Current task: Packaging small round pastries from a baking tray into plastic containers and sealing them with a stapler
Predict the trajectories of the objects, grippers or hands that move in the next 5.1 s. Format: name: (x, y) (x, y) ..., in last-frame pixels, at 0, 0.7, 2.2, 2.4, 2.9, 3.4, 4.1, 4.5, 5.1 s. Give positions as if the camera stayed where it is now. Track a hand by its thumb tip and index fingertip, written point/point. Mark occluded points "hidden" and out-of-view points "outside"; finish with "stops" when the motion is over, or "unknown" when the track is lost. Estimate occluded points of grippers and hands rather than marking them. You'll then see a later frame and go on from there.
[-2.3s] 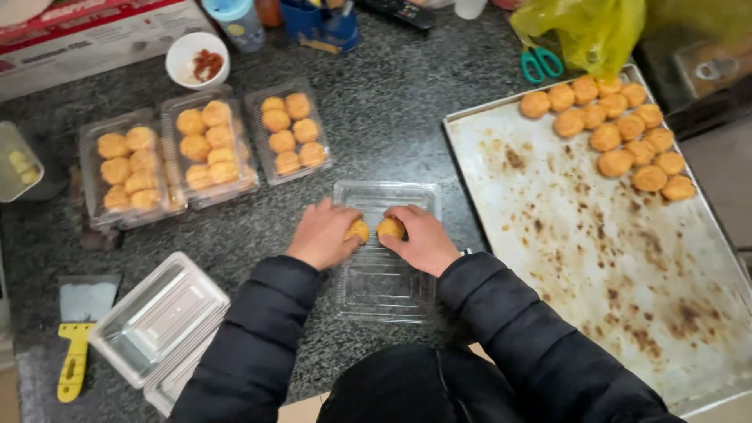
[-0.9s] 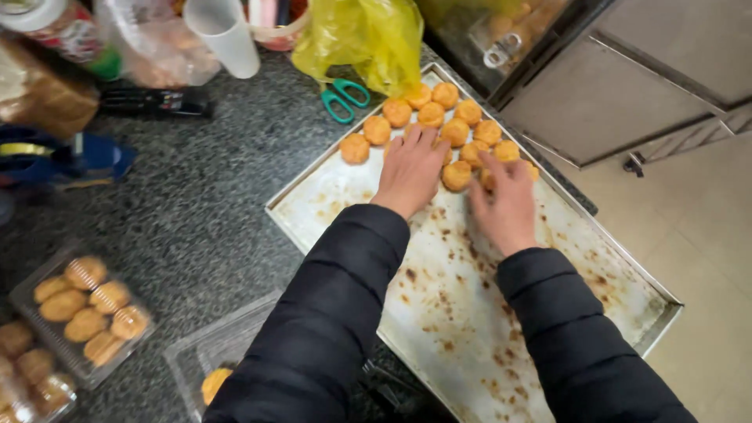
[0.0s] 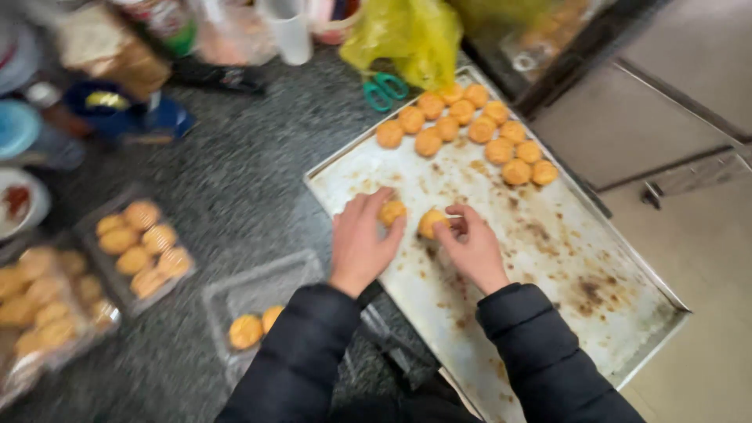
round golden pastry: (391, 213) (228, 306) hidden (236, 302) stops
round golden pastry: (432, 223) (303, 305) stops
round golden pastry: (516, 172) (516, 172) (455, 196) (349, 239) (265, 295) stops
round golden pastry: (544, 173) (544, 173) (544, 173) (544, 173) (544, 173) (544, 173) (543, 172) (542, 203) (548, 206)
left hand: (402, 222)/(392, 192) (244, 314)/(216, 300) (288, 285)/(281, 272) (230, 314)/(220, 304) (195, 353)/(184, 342) (232, 311)/(226, 300) (469, 186)/(471, 169) (503, 152)/(505, 136) (518, 144)/(530, 124)
right hand: (438, 227)/(448, 214) (300, 321)/(301, 300) (452, 198)/(461, 182) (349, 238)/(349, 223) (245, 312)/(270, 281) (318, 271)/(323, 257) (548, 195)/(543, 158) (533, 206)/(549, 186) (538, 210)/(554, 194)

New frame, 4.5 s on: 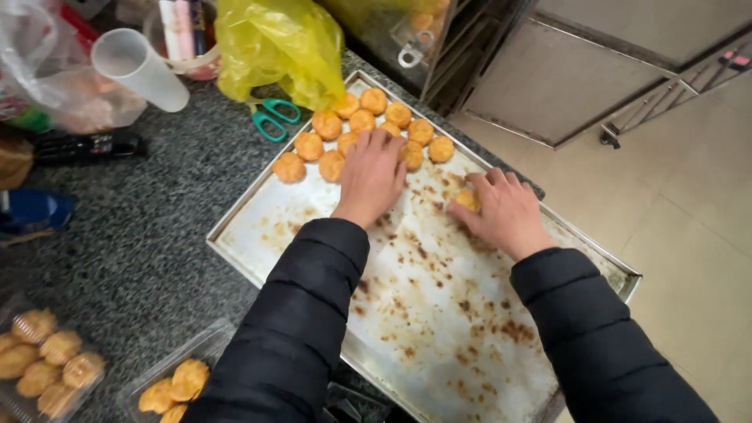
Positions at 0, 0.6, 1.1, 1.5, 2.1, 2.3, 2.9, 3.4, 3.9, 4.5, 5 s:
clear plastic clamshell container: (182, 382) (182, 382) (182, 382) (182, 382) (182, 382) (182, 382) (182, 382) (182, 382) (182, 382) (230, 398) outside
black plier stapler: (327, 405) (327, 405) (327, 405) (327, 405) (327, 405) (327, 405) (327, 405) (327, 405) (327, 405) (323, 390) outside
round golden pastry: (175, 416) (175, 416) (175, 416) (175, 416) (175, 416) (175, 416) (175, 416) (175, 416) (175, 416) (175, 416) outside
round golden pastry: (210, 402) (210, 402) (210, 402) (210, 402) (210, 402) (210, 402) (210, 402) (210, 402) (210, 402) (210, 402) outside
round golden pastry: (157, 396) (157, 396) (157, 396) (157, 396) (157, 396) (157, 396) (157, 396) (157, 396) (157, 396) (157, 396) outside
round golden pastry: (241, 373) (241, 373) (241, 373) (241, 373) (241, 373) (241, 373) (241, 373) (241, 373) (241, 373) (241, 373) outside
round golden pastry: (189, 380) (189, 380) (189, 380) (189, 380) (189, 380) (189, 380) (189, 380) (189, 380) (189, 380) (189, 380) outside
round golden pastry: (466, 201) (472, 203) (440, 216) (341, 300) (247, 382) (233, 359) (224, 344) (233, 346) (233, 346) (233, 346) outside
round golden pastry: (410, 154) (411, 167) (411, 179) (315, 304) (215, 404) (200, 387) (210, 355) (217, 355) (217, 355) (217, 355) outside
left hand: (405, 162)/(405, 144) (427, 144)/(432, 121) (422, 196)/(409, 160) (320, 327)/(307, 286) outside/(194, 400) (194, 419)/(162, 374) (205, 387)/(187, 366) outside/(168, 413) outside outside outside
right hand: (455, 209)/(469, 182) (460, 213)/(475, 189) (443, 226)/(446, 199) (334, 322)/(332, 279) outside/(223, 379) (228, 392)/(203, 354) (225, 370)/(206, 356) (213, 408)/(208, 397) outside outside/(345, 389) outside

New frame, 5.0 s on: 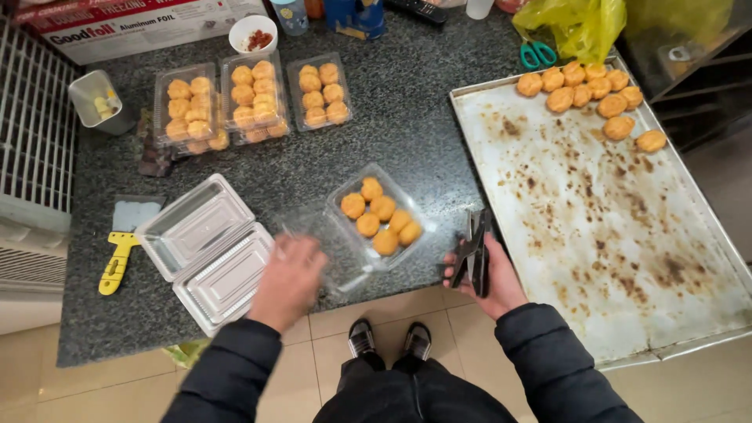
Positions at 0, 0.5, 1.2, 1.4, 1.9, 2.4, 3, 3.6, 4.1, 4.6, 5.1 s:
clear plastic clamshell container: (362, 228) (367, 232) (399, 255) (399, 254) (400, 254) (400, 253) (385, 239) (389, 234) (391, 230) stops
black plier stapler: (472, 251) (472, 269) (443, 301) (439, 299) (430, 294) (428, 293) (450, 294) (465, 294) (448, 296) (426, 294) (422, 290)
round golden pastry: (353, 206) (353, 206) hidden hidden hidden hidden (369, 212) (362, 219) stops
round golden pastry: (368, 224) (356, 231) hidden hidden hidden hidden hidden (374, 241) stops
round golden pastry: (371, 188) (379, 203) hidden hidden hidden hidden hidden (383, 204) stops
round golden pastry: (385, 242) hidden hidden hidden hidden hidden hidden (391, 261) (397, 256) stops
round golden pastry: (383, 207) (376, 226) hidden hidden hidden hidden hidden (394, 226) stops
round golden pastry: (410, 233) (379, 263) hidden hidden hidden hidden (399, 272) (418, 256) (424, 247) stops
round golden pastry: (399, 220) (380, 247) hidden hidden hidden hidden (399, 256) (409, 244) (412, 238) stops
left hand: (320, 268)/(320, 262) (373, 233)/(355, 209) (399, 261)/(410, 236) (399, 260)/(411, 234) (399, 259)/(411, 234) (398, 259)/(411, 234) (386, 244)/(382, 216) (384, 284)/(381, 283) (404, 282)/(406, 291) stops
right hand: (486, 233)/(459, 244) (492, 254)/(450, 267) (451, 292)/(449, 331) (446, 292)/(447, 326) (438, 288)/(441, 319) (436, 286)/(441, 318) (463, 281)/(455, 302) (437, 306)/(424, 299) (442, 300)/(447, 327) (434, 288)/(435, 323) (428, 287)/(437, 321)

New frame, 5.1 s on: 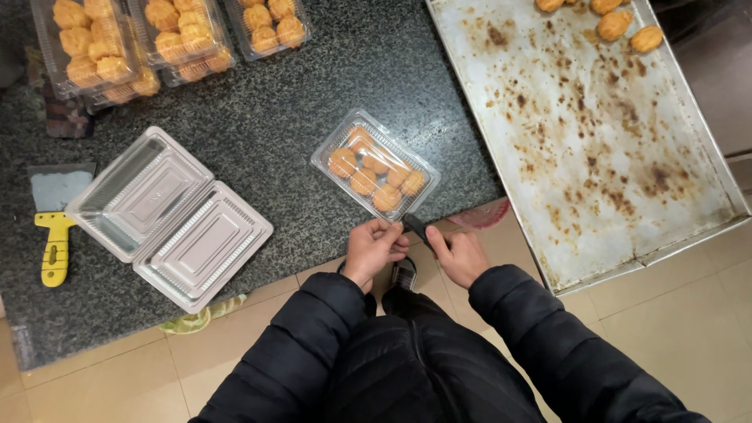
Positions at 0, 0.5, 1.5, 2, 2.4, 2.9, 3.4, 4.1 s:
clear plastic clamshell container: (376, 166) (385, 182) (358, 204) (351, 208) stops
black plier stapler: (421, 230) (480, 231) (477, 229) (458, 234) (436, 243) (430, 238) (424, 236) (455, 185)
round golden pastry: (342, 162) (364, 157) hidden hidden hidden hidden hidden hidden
round golden pastry: (360, 139) (393, 150) hidden hidden hidden hidden hidden hidden
round golden pastry: (387, 197) (373, 209) hidden hidden hidden hidden hidden hidden
round golden pastry: (377, 160) (393, 176) hidden hidden hidden hidden hidden hidden
round golden pastry: (412, 182) (402, 216) hidden hidden hidden hidden hidden hidden
round golden pastry: (398, 174) (399, 199) hidden hidden hidden hidden hidden hidden
left hand: (397, 226)/(400, 233) (363, 240)/(359, 247) (402, 219)/(404, 175) (411, 191)/(407, 198) (409, 202)/(402, 207) (410, 205)/(402, 213) (413, 207)/(407, 212) (334, 205)/(334, 194)
right hand: (427, 227)/(438, 259) (442, 232)/(450, 248) (466, 229)/(463, 237) (471, 219)/(456, 257) (441, 231)/(448, 266) (439, 228)/(442, 259) (434, 228)/(440, 260) (444, 198)/(459, 201)

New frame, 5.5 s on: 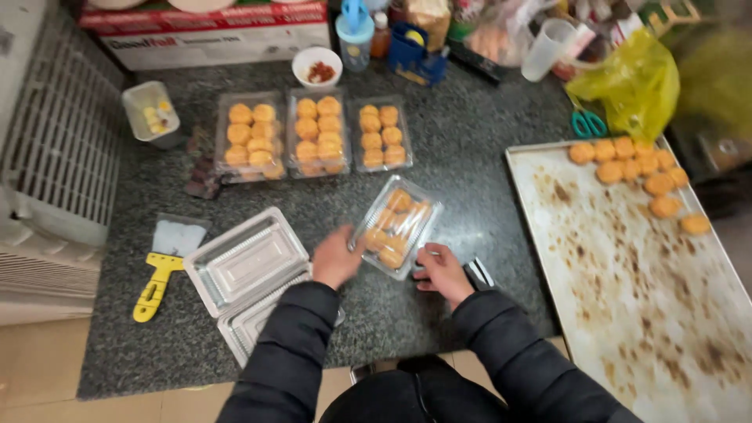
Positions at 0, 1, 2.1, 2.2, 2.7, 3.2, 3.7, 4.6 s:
clear plastic clamshell container: (396, 226) (382, 122) stops
clear plastic clamshell container: hidden hidden (270, 281) (270, 281) (265, 280) (266, 278) (260, 289) (251, 284)
left hand: (364, 238)/(354, 235) (379, 151)/(357, 155) (316, 350)/(306, 328) (311, 346)/(305, 331) (326, 335)/(316, 323) (335, 325)/(329, 318) (317, 311)/(311, 317) (297, 293)/(293, 294)
right hand: (418, 250)/(425, 248) (398, 132)/(408, 126) (367, 246)/(360, 241) (365, 258)/(358, 258) (369, 291)/(363, 292) (362, 309)/(356, 308) (331, 317)/(336, 314) (294, 341)/(294, 318)

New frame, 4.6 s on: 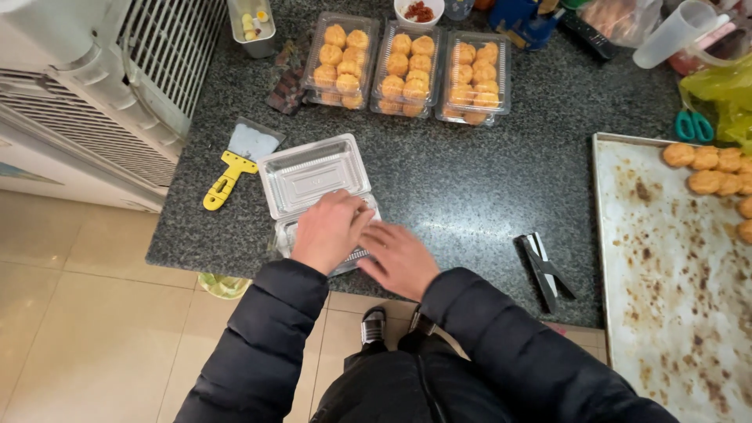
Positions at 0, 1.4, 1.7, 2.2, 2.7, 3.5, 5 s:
clear plastic clamshell container: (320, 202) (506, 215) (505, 215) (517, 206) stops
stack of open clamshell containers: (320, 204) (302, 186) (302, 186) (302, 186) (302, 186) (302, 186) hidden
round golden pastry: (678, 155) (678, 155) (678, 155) (678, 155) (688, 150) (602, 137) (559, 174)
round golden pastry: (704, 182) (704, 182) (704, 182) (704, 182) (707, 180) (647, 169) (576, 183)
left hand: (369, 216)/(362, 217) (512, 279)/(518, 283) (535, 298)/(529, 285) (682, 186)/(679, 180) (685, 157)/(678, 145) (585, 143)/(594, 122) (651, 211)/(657, 204)
right hand: (353, 261)/(356, 241) (553, 268)/(589, 252) (637, 238)/(658, 230) (724, 184)/(740, 180) (701, 179)/(719, 187) (640, 175)/(649, 169) outside

